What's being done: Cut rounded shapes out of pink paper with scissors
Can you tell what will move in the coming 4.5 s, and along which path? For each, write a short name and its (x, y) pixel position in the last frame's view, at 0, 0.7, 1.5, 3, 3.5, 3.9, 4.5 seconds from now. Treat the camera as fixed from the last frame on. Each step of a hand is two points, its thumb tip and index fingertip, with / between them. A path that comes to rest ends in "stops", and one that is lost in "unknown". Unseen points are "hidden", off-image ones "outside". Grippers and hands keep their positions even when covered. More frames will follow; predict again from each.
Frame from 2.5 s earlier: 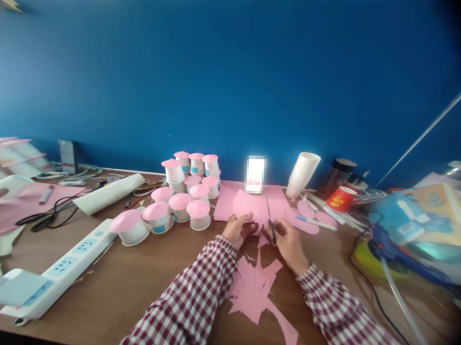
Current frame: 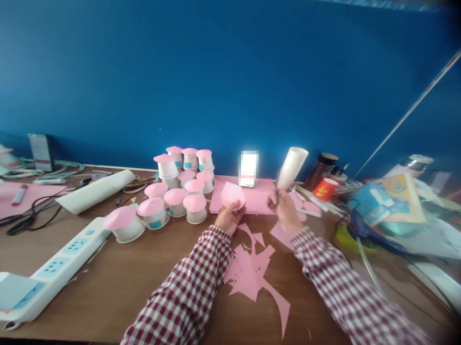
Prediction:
scissors: (277, 196) (265, 190) (258, 205) (263, 212) (259, 214) stops
rounded pink paper piece: (233, 196) (229, 195) (225, 194) (239, 199) stops
left hand: (239, 200)/(236, 201) (236, 199)/(234, 200) (232, 196)/(230, 198) (247, 202)/(242, 206) stops
right hand: (270, 192)/(272, 196) (259, 190)/(262, 192) (257, 206)/(255, 204) (255, 219)/(255, 209) (255, 219)/(250, 213) (254, 219)/(248, 214) (253, 219)/(248, 216)

